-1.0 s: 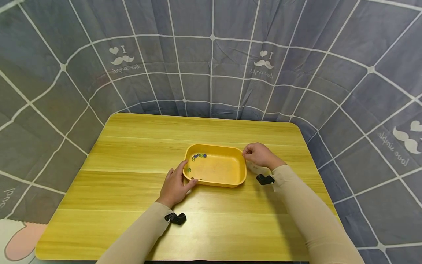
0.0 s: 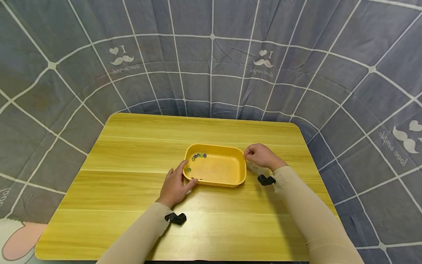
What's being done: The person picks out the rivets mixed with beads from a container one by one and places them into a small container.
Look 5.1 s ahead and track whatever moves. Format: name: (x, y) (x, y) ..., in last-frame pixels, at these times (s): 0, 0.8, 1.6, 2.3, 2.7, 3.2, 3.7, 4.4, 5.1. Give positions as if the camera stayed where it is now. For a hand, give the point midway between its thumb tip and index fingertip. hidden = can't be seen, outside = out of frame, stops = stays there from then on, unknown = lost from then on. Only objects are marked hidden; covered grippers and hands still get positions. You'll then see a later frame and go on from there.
small metal rivet: (245, 155) (245, 156) (244, 157) (246, 155) (250, 156) (256, 156) (258, 159) hidden hidden
right hand: (243, 157) (243, 158) (243, 159) (244, 158) (250, 157) (256, 158) (257, 160) (252, 157) (194, 158)

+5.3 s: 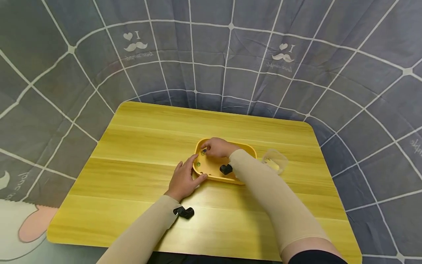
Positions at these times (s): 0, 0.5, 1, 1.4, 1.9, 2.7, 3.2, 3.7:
small metal rivet: hidden hidden (204, 152) (206, 152) (224, 144) (267, 144) (273, 152) hidden
right hand: (202, 152) (202, 153) (202, 153) (204, 153) (222, 145) (265, 146) (272, 153) unknown

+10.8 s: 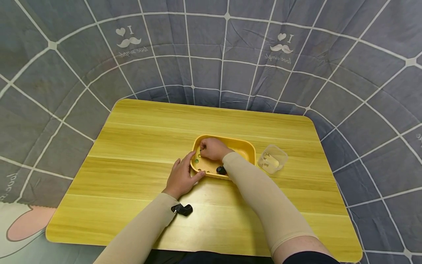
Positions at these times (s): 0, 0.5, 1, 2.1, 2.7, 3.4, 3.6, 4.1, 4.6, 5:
small metal rivet: hidden hidden hidden hidden hidden (203, 150) (204, 149) (208, 147) (234, 138) (264, 136)
right hand: (200, 152) (200, 151) (200, 152) (201, 150) (202, 151) (200, 152) (201, 152) (206, 149) (233, 138) (262, 138)

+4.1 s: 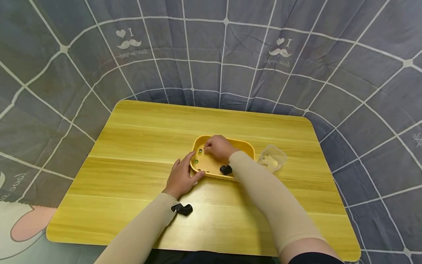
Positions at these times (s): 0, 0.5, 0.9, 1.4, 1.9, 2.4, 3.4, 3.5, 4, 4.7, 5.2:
small metal rivet: (205, 149) (230, 140) (260, 139) (277, 148) (277, 149) hidden hidden hidden hidden hidden hidden
right hand: (203, 151) (229, 141) (258, 141) (276, 150) (276, 151) (275, 150) (219, 144) (216, 144) (208, 147) (204, 152) (205, 151)

